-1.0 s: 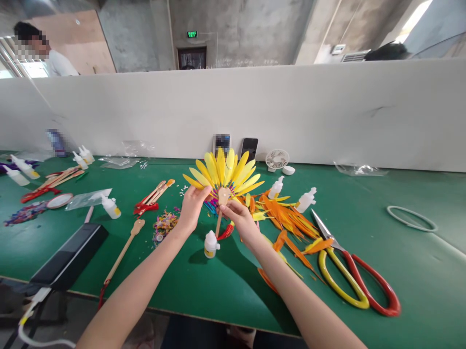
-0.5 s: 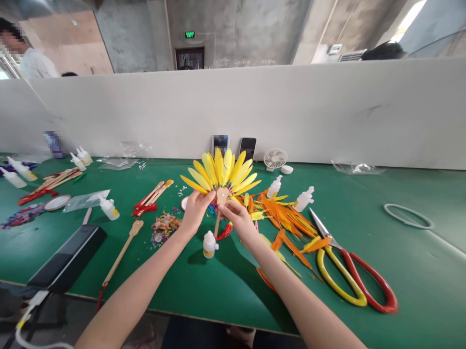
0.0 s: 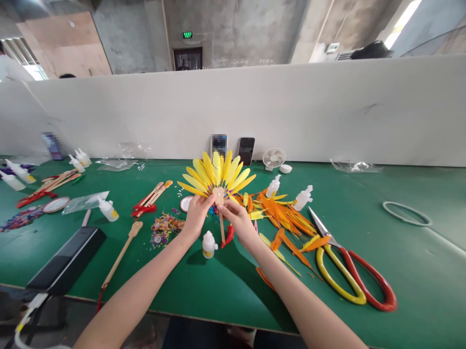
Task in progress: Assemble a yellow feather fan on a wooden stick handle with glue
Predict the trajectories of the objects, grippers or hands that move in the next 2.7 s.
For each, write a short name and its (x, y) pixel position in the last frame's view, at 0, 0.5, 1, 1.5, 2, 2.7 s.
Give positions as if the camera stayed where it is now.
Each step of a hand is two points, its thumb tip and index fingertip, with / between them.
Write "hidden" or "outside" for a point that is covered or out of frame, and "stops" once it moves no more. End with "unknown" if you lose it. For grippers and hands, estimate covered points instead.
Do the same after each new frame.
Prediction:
yellow feather fan with wooden handle: (218, 180) (216, 182) (212, 178) (208, 173) stops
left hand: (217, 194)/(212, 197) (212, 192)/(214, 198) (217, 195)/(219, 201) (220, 196)/(223, 197) (187, 170)/(178, 162) (199, 170)/(198, 166)
right hand: (217, 205)/(217, 209) (217, 205)/(217, 209) (213, 209)/(212, 211) stops

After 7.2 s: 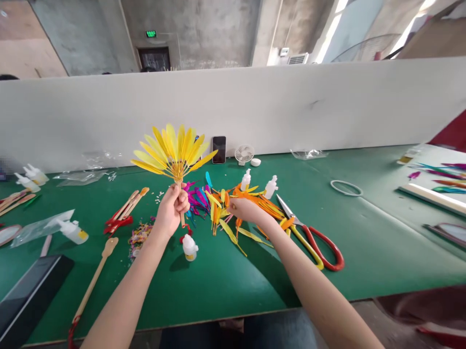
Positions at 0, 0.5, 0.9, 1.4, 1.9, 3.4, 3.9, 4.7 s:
yellow feather fan with wooden handle: (176, 159) (181, 169) (185, 177) (186, 179) (190, 182) (193, 181) stops
left hand: (180, 183)/(184, 187) (189, 189)/(190, 192) (193, 197)/(194, 200) (195, 199)/(195, 202) (200, 201)/(198, 206) (203, 205)/(195, 209) stops
right hand: (231, 209)/(232, 215) (234, 238)/(236, 232) (242, 210)/(239, 212) (224, 221)/(221, 223) (224, 212)/(223, 208) (240, 198)/(239, 197) (228, 212)/(228, 207) (235, 202)/(242, 205)

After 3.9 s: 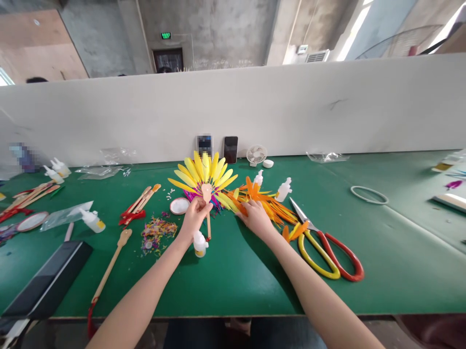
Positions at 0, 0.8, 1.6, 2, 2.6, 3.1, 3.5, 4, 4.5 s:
golden yellow feather: hidden hidden hidden hidden hidden hidden hidden (248, 207) (244, 197)
right hand: (238, 211)/(239, 206) (247, 201)/(253, 204) (253, 195)/(253, 197) (254, 195)/(256, 196) (250, 196)/(248, 196) (255, 193)/(257, 199) (259, 199)/(254, 196) (240, 219)/(242, 223) (246, 207)/(244, 208)

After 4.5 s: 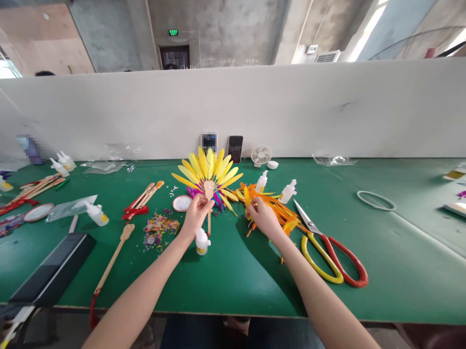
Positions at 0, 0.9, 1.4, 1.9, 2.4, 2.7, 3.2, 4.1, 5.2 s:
yellow feather fan with wooden handle: (208, 175) (207, 174) (208, 174) (201, 177) (201, 177) (199, 177) (204, 178) (186, 180) (186, 169)
golden yellow feather: (247, 197) (254, 189) (256, 186) (261, 189) (258, 193) (255, 187) (228, 179) (237, 183) (209, 221)
left hand: (218, 200)/(208, 203) (216, 199)/(207, 202) (214, 198)/(207, 201) (212, 196)/(213, 198) (212, 197)/(212, 196) (208, 196)/(209, 195) (212, 200)/(210, 198) (198, 195)/(196, 196) (193, 190)/(191, 191)
right hand: (249, 207)/(247, 207) (247, 197)/(247, 200) (250, 195)/(252, 199) (248, 197)/(256, 202) (247, 196)/(252, 200) (245, 190)/(245, 193) (220, 185)/(225, 193) (229, 187)/(228, 187) (212, 226)/(208, 224)

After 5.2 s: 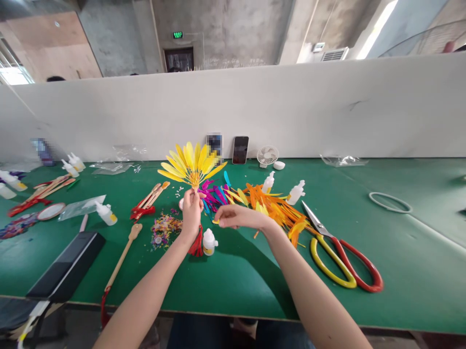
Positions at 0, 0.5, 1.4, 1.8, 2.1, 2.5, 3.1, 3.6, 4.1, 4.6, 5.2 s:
yellow feather fan with wooden handle: (193, 170) (190, 172) (181, 177) (181, 177) (181, 178) (180, 178) (180, 178) (186, 178) (181, 178) (176, 177) (176, 177)
small white glue bottle: (209, 242) (206, 234) (227, 214) (231, 208) (228, 215) (228, 215) (227, 216) (234, 196) (224, 211) (232, 213) (233, 205)
golden yellow feather: (217, 221) (225, 222) (225, 222) (225, 222) (225, 222) (225, 222) (221, 221) (214, 231) (203, 247) stops
pale yellow feather: hidden hidden hidden hidden hidden hidden hidden (228, 218) (222, 228) (242, 220) (242, 220)
left hand: (200, 190)/(198, 192) (201, 197)/(205, 198) (203, 197)/(206, 197) (203, 198)/(207, 197) (203, 197)/(207, 197) (203, 197)/(207, 197) (202, 197)/(206, 196) (211, 194)/(212, 196) (202, 190)/(206, 197) stops
right hand: (219, 226)/(215, 224) (206, 250)/(206, 243) (236, 222)/(228, 219) (238, 219)/(229, 214) (237, 223)/(227, 219) (237, 222)/(228, 218) (237, 222)/(228, 218) (228, 208)/(227, 204) (226, 223)/(221, 218) (237, 222)/(230, 215) (231, 218)/(229, 214)

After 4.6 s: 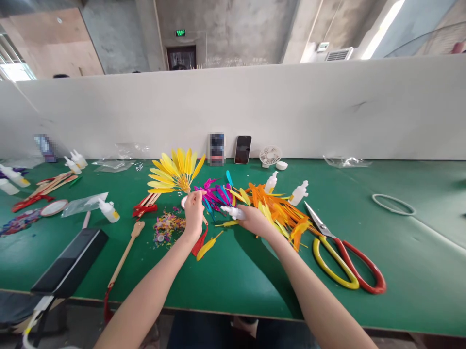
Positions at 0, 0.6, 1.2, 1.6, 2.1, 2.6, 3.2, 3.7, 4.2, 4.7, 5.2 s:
yellow feather fan with wooden handle: (179, 175) (180, 176) (178, 176) (177, 176) (173, 175) (187, 173) (192, 175) (200, 173) (200, 174) (197, 174) (202, 174)
small white glue bottle: (234, 212) (236, 204) (219, 227) (219, 229) (213, 231) (236, 202) (236, 202) (241, 198) stops
golden yellow feather: (207, 247) (207, 247) (207, 247) (208, 236) (204, 236) (218, 202) (214, 199) stops
left hand: (202, 189)/(206, 194) (203, 190)/(206, 194) (201, 190)/(205, 194) (200, 190)/(204, 193) (197, 189)/(201, 191) (213, 191)/(214, 200) (215, 193)/(206, 208) (219, 195)/(209, 207) (222, 197)/(213, 208) (220, 195)/(209, 208) (223, 197)/(214, 208)
right hand: (240, 221)/(232, 214) (233, 218)/(231, 213) (225, 236)/(220, 232) (227, 237)/(220, 234) (214, 238)/(214, 234) (220, 212)/(228, 210) (221, 212)/(228, 209) (224, 207)/(231, 207) (227, 203)/(234, 205) (226, 205)/(232, 206) (228, 208)/(233, 205)

